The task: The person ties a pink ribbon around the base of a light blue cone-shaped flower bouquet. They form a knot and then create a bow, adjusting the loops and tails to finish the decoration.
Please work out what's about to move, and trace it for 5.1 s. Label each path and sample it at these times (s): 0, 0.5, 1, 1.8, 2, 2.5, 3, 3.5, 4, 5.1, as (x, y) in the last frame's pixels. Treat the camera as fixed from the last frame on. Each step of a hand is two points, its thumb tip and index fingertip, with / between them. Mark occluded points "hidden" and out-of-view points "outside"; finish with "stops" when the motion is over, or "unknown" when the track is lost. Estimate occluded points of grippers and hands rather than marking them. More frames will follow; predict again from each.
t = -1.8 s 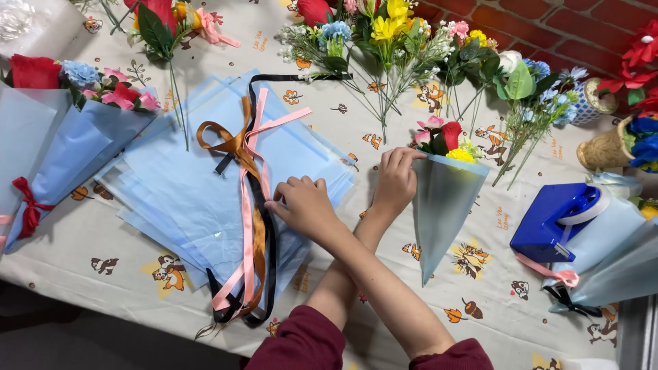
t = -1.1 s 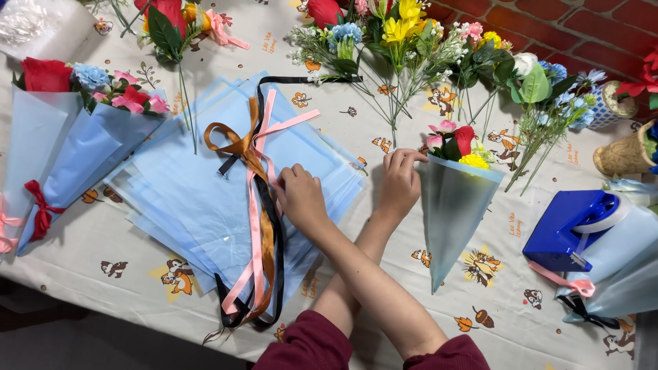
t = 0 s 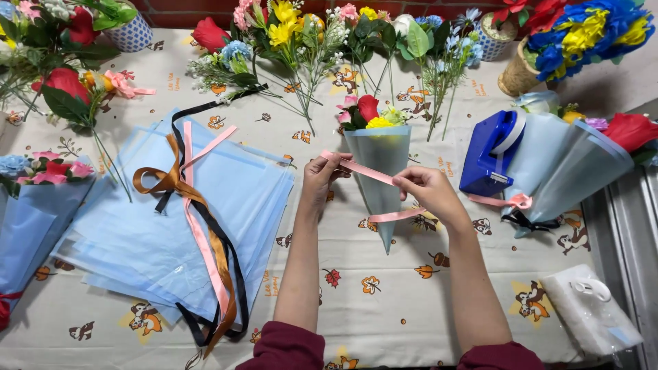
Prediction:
pink satin ribbon: (380, 177) (403, 192) (393, 220) (406, 253) (411, 253) (397, 202) (391, 201) (394, 201) (404, 202) (407, 178)
light blue cone bouquet with red, yellow and pink flowers: (379, 160) (379, 160) (379, 160) (379, 160) (379, 160) (386, 128) stops
left hand: (338, 154)/(349, 155) (333, 150)/(339, 153) (370, 175)/(372, 171) (405, 246)/(396, 256) (406, 249)/(401, 262) (392, 200)/(397, 207) (392, 195)/(396, 201) (393, 196)/(397, 204) (377, 200)/(367, 201) (341, 174)/(340, 174)
right hand: (396, 181)/(391, 185) (433, 206)/(429, 206) (411, 222)/(407, 224) (400, 250)/(409, 237) (393, 236)/(406, 228) (412, 212)/(417, 213) (408, 208)/(417, 193) (414, 204)/(414, 188) (418, 201)/(420, 192) (463, 160)/(453, 156)

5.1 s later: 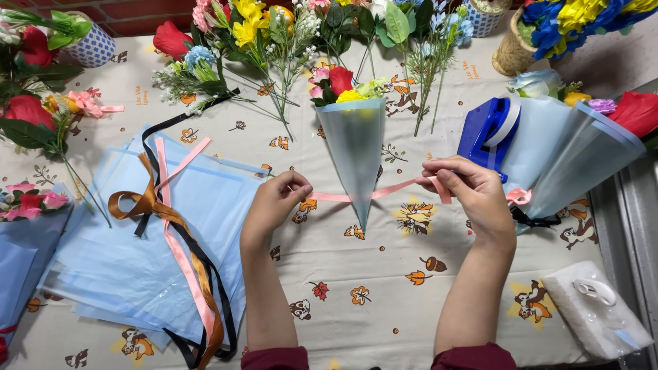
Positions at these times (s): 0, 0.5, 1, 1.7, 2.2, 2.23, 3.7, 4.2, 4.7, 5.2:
pink satin ribbon: (378, 193) (379, 189) (377, 192) (375, 191) (377, 203) (377, 204) (373, 184) (370, 192) (377, 181) (372, 178)
left hand: (312, 190)/(312, 189) (338, 185)/(347, 177) (351, 176)/(350, 174) (360, 177)/(369, 180) (351, 172)/(358, 178) (350, 172)/(357, 178) (371, 187)/(383, 184) (367, 178)/(379, 175) (374, 184)/(374, 178) (369, 184)/(366, 184)
right hand: (439, 171)/(428, 166) (403, 185)/(394, 171) (390, 182)/(386, 182) (387, 181)/(383, 178) (404, 172)/(398, 175) (404, 172)/(398, 175) (382, 180)/(385, 172) (370, 202)/(371, 182) (366, 191)/(367, 165) (369, 187)/(362, 189)

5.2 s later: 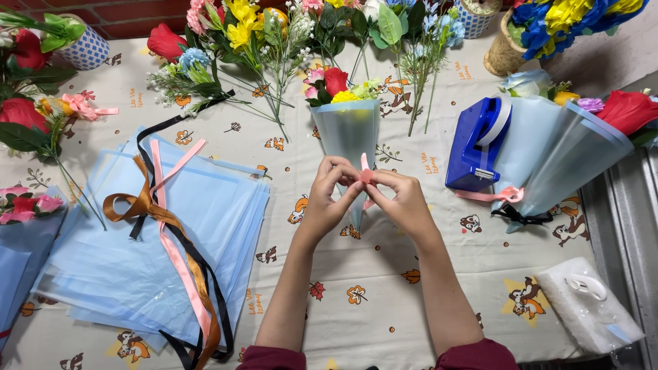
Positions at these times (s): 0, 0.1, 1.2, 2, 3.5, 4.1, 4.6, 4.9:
pink satin ribbon: (366, 177) (359, 179) (356, 204) (357, 211) (369, 197) (379, 187) (387, 179) (390, 177)
light blue cone bouquet with red, yellow and pink flowers: (349, 137) (349, 137) (349, 137) (349, 137) (350, 128) (357, 120) (357, 109) (360, 104)
left hand: (363, 183)/(360, 182) (348, 176)/(343, 181) (305, 168)/(310, 173) (346, 216)/(347, 205) (347, 203)/(353, 196) (367, 195)/(371, 191) (377, 193)/(375, 194) (382, 192)/(378, 194)
right hand: (363, 186)/(356, 188) (359, 190)/(357, 163) (367, 201)/(363, 195) (369, 213)/(368, 212) (386, 189)/(385, 192) (381, 176)/(390, 179) (386, 161)/(397, 168) (388, 158)/(400, 166)

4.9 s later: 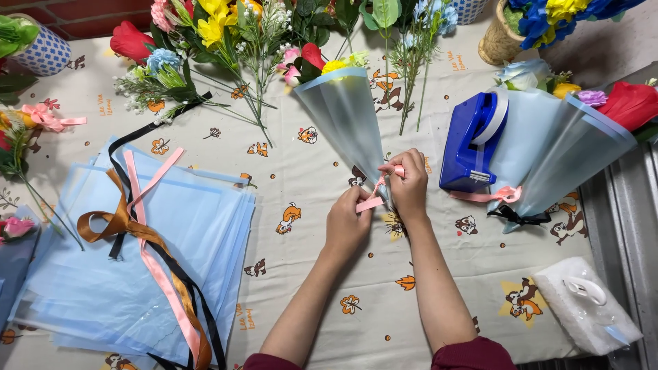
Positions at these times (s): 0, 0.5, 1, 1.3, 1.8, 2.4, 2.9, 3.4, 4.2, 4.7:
pink satin ribbon: (380, 183) (392, 179) (390, 178) (379, 175) (358, 179) (359, 185) (343, 187) stops
left hand: (373, 200)/(369, 201) (386, 199)/(380, 203) (382, 197)/(375, 200) (375, 188)/(366, 184) (349, 183)/(348, 181) (356, 190)/(350, 199) (330, 181)/(332, 180) (331, 185)/(330, 180) (342, 197)/(336, 197) (337, 209)/(333, 208)
right hand: (378, 162)/(390, 170) (394, 151)/(406, 164) (394, 150)/(407, 163) (386, 153)/(399, 163) (363, 172)/(368, 172) (361, 173)/(372, 176) (360, 181)/(352, 182) (364, 184)/(353, 186) stops

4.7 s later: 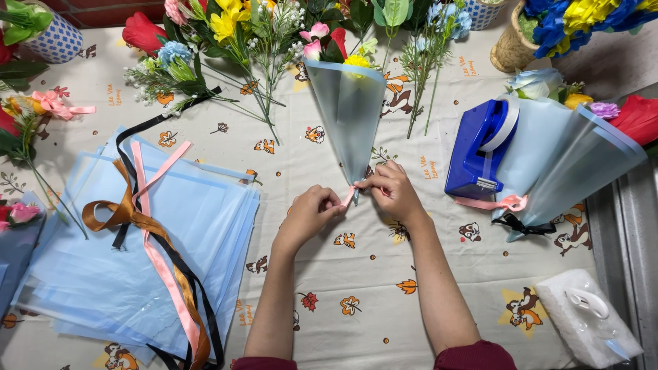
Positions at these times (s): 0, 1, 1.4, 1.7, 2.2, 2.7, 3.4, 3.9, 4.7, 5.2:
pink satin ribbon: (352, 191) (352, 192) (352, 193) (359, 191) (364, 184) (362, 184) (371, 180) (367, 181) (354, 179) (357, 178)
left hand: (342, 211)/(338, 209) (334, 215)/(335, 211) (338, 212)/(342, 205) (361, 203)/(362, 197) (366, 187)/(368, 183) (349, 178)/(352, 177) (367, 190)/(370, 187) (358, 183)/(363, 181) (347, 179)/(349, 175) (354, 181)/(355, 177)
right hand: (373, 187)/(361, 189) (375, 183)/(364, 188) (375, 183)/(365, 189) (375, 184)/(366, 190) (376, 184)/(371, 191) (374, 176)/(374, 160) (381, 169)/(388, 169) (370, 182)/(375, 178) (356, 190)/(358, 186) (359, 184)/(363, 182)

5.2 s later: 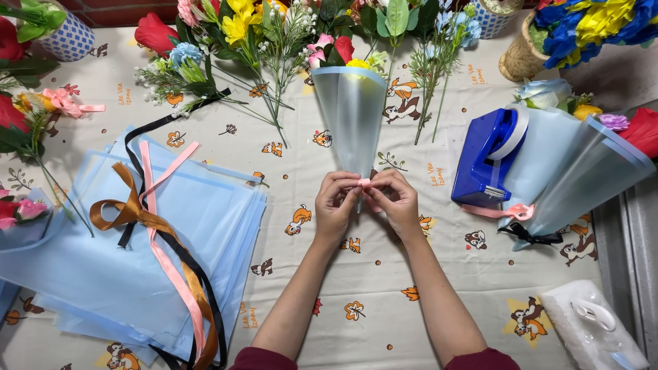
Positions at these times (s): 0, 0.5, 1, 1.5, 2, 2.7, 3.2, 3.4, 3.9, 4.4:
right hand: (365, 188)/(369, 186) (364, 187)/(368, 186) (368, 187)/(370, 184) (367, 187)/(375, 171) (366, 186)/(375, 169) (367, 186)/(375, 169) (365, 186)/(370, 178) (369, 188)/(378, 183) (370, 183)/(384, 185) (363, 187)/(372, 187)

